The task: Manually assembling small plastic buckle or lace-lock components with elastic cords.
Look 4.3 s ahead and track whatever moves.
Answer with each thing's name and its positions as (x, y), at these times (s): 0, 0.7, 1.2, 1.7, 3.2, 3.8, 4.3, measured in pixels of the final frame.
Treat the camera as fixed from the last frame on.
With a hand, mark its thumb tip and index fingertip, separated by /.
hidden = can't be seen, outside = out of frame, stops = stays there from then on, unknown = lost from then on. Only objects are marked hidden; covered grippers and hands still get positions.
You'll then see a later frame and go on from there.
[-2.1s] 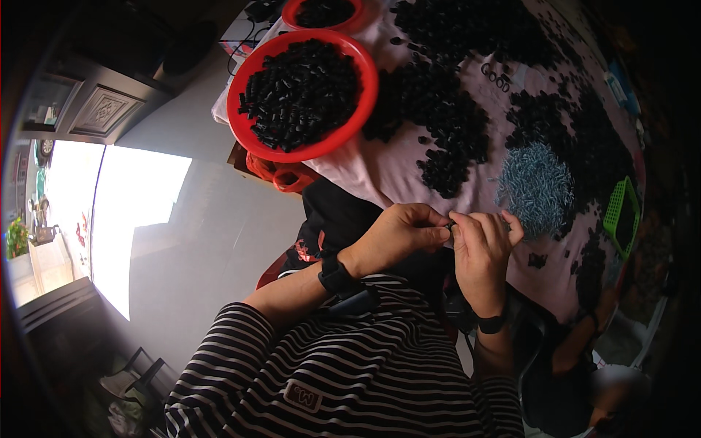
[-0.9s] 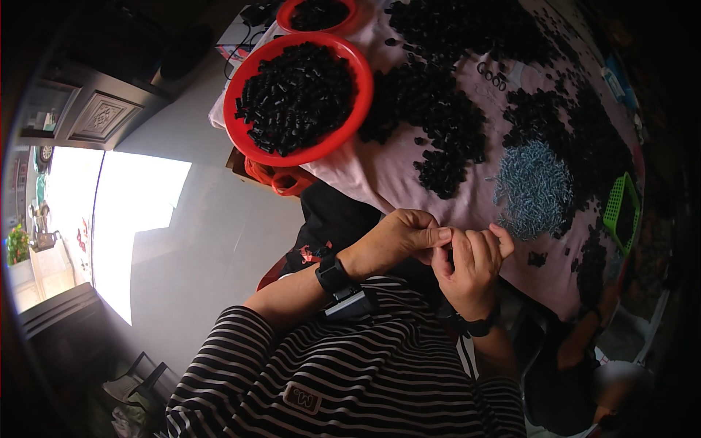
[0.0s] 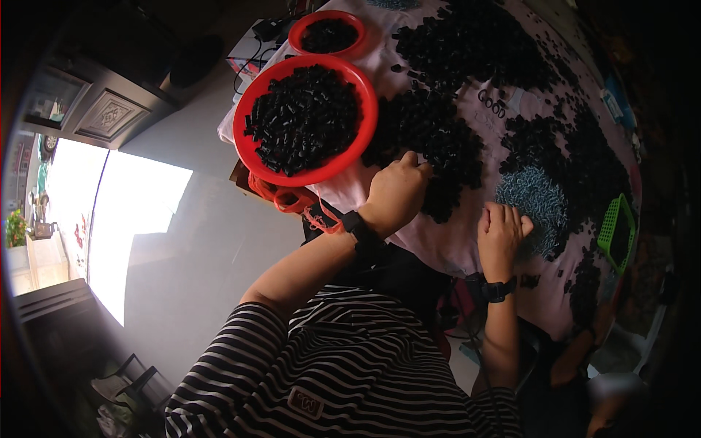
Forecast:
black cord lock housing: hidden hidden (442, 216) (452, 249) (443, 252) stops
small metal spring: hidden (482, 223) (477, 235) (458, 247) hidden hidden hidden
left hand: (423, 180)/(425, 175) (422, 185)/(421, 179) (444, 215)/(445, 215) (448, 247)/(453, 245) (439, 256)/(445, 254) (440, 248)/(443, 246) (441, 251)/(441, 248)
right hand: (487, 212)/(487, 205) (484, 225)/(487, 218) (483, 237)/(484, 226) (460, 247)/(464, 241) (450, 216)/(453, 209) (459, 243)/(458, 232) (450, 248)/(450, 237)

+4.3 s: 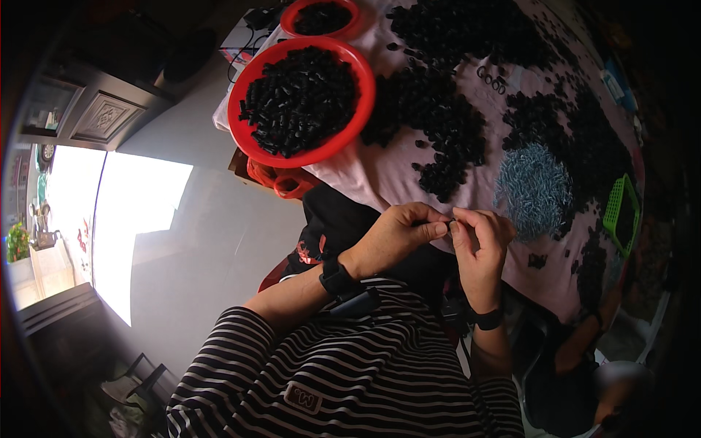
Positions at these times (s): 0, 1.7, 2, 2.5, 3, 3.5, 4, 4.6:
left hand: (447, 228)/(447, 226) (438, 221)/(450, 217) (429, 205)/(443, 219) (356, 139)/(356, 126) (321, 99)/(318, 76) (395, 162)/(397, 146) (405, 161)/(408, 146) (418, 173)/(411, 161)
right hand: (455, 226)/(456, 214) (492, 238)/(494, 233) (491, 228)/(494, 225) (489, 222)/(491, 218) (484, 221)/(487, 216) (480, 227)/(483, 223) (478, 225)/(482, 220) (453, 198)/(456, 192)

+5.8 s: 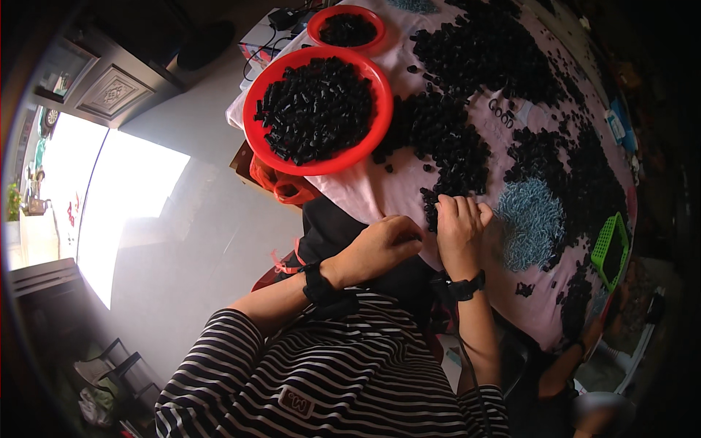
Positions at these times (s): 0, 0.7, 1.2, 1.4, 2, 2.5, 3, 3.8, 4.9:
black cord lock housing: hidden hidden hidden (419, 188) (424, 207) (448, 247) (445, 247) (435, 248) (434, 265)
left hand: (417, 247)/(419, 237) (433, 235)/(437, 219) (431, 214)/(431, 201) (425, 198)/(421, 180) (421, 213)/(421, 196) (444, 252)/(452, 244) (442, 255)/(449, 241) (434, 257)/(438, 245) (431, 274)/(440, 262)
right hand: (442, 205)/(443, 198) (449, 205)/(452, 198) (456, 198)/(457, 191) (450, 199)/(450, 192) (456, 201)/(458, 192) (463, 243)/(467, 233) (451, 251)/(454, 236) (444, 254)/(439, 238) (454, 235)/(456, 226)

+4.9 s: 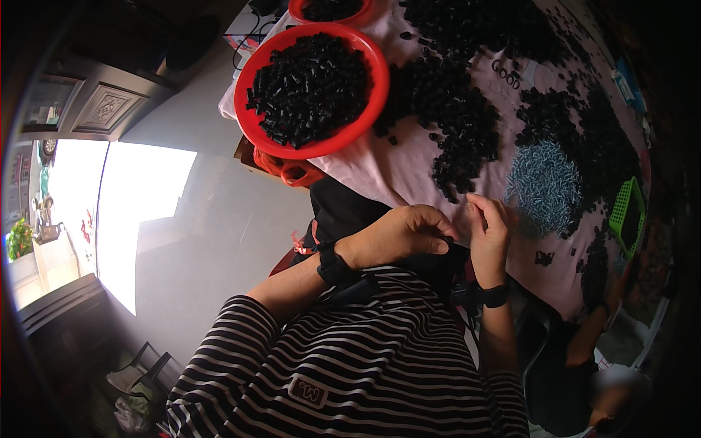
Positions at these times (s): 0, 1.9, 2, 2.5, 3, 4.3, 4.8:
black cord lock housing: (448, 240) (458, 227) (458, 226) (454, 220) (449, 229) (440, 213) hidden
left hand: (446, 249)/(454, 235) (456, 237)/(457, 223) (456, 237)/(455, 224) (452, 229)/(450, 222) (450, 228)/(447, 233) (436, 212)/(437, 218) (434, 210)/(438, 214)
right hand: (467, 206)/(469, 197) (474, 222)/(472, 209) (470, 223)/(469, 210) (455, 236)/(461, 208) (443, 242)/(456, 221) (498, 215)/(493, 187) (501, 204)/(503, 192)

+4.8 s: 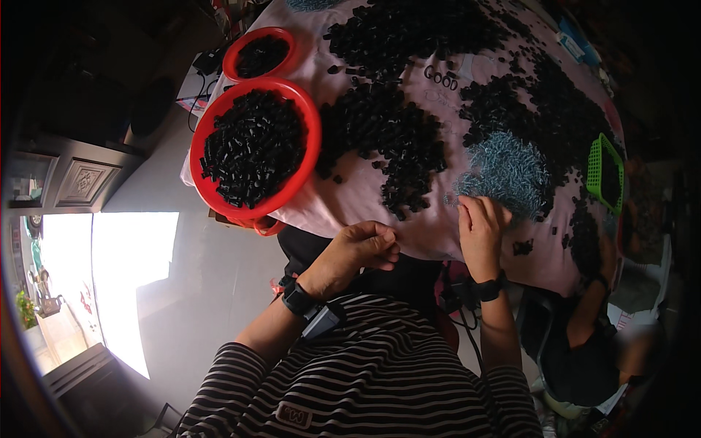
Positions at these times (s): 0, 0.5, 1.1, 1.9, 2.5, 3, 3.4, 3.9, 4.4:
black cord lock housing: hidden (390, 216) (416, 222) (417, 232) (414, 234) (417, 244) (414, 235) stops
small metal spring: hidden hidden (455, 212) (419, 231) hidden hidden hidden hidden hidden
black cord lock plunger: hidden hidden hidden hidden hidden hidden (432, 224) (419, 230) hidden
left hand: (390, 235)/(397, 237) (386, 219)/(386, 219) (413, 224)/(413, 217) (415, 235)/(420, 231) (410, 236)/(416, 233) (414, 247)/(419, 244) (409, 238)/(416, 234) stops
right hand: (464, 208)/(462, 197) (454, 203)/(458, 197) (457, 215)/(461, 209) (421, 238)/(421, 227) (426, 232)/(422, 216) (427, 206)/(427, 197) (434, 225)/(431, 214) (421, 233)/(420, 222) (413, 252)/(416, 222)

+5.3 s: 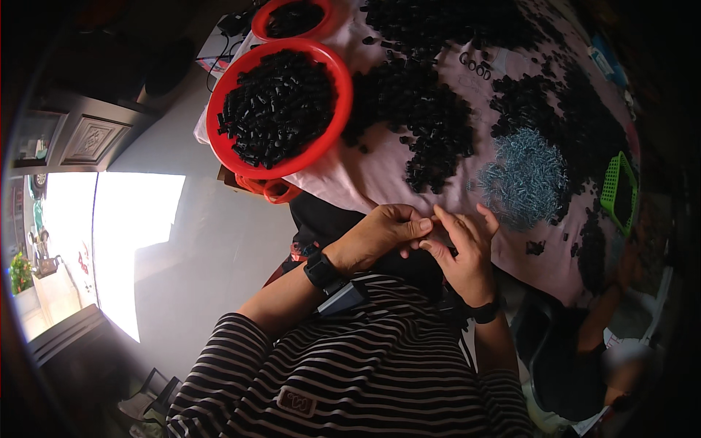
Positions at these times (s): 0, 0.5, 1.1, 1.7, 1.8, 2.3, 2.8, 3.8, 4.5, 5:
black cord lock housing: (434, 221) (427, 211) (415, 203) hidden hidden hidden hidden hidden hidden hidden
black cord lock housing: hidden hidden hidden hidden hidden hidden hidden (434, 190) (439, 216) (438, 221)
small metal spring: hidden hidden hidden hidden hidden (487, 197) (489, 197) (482, 204) (447, 219) (446, 220)
left hand: (432, 222)/(429, 234) (423, 214)/(437, 210) (401, 185)/(424, 204) (317, 118)/(299, 97) (312, 112)/(290, 78) (397, 118)/(403, 86) (383, 148)/(392, 130) (424, 197)/(427, 183) (433, 217)/(439, 211) (437, 228)/(440, 218)
right hand: (434, 233)/(447, 210) (490, 190)/(492, 186) (482, 188)/(487, 183) (494, 201)/(499, 199) (494, 201)/(497, 199) (486, 203)/(489, 200) (486, 203)/(490, 200) (481, 210)/(484, 203) (452, 221)/(453, 213) (453, 224)/(454, 217)

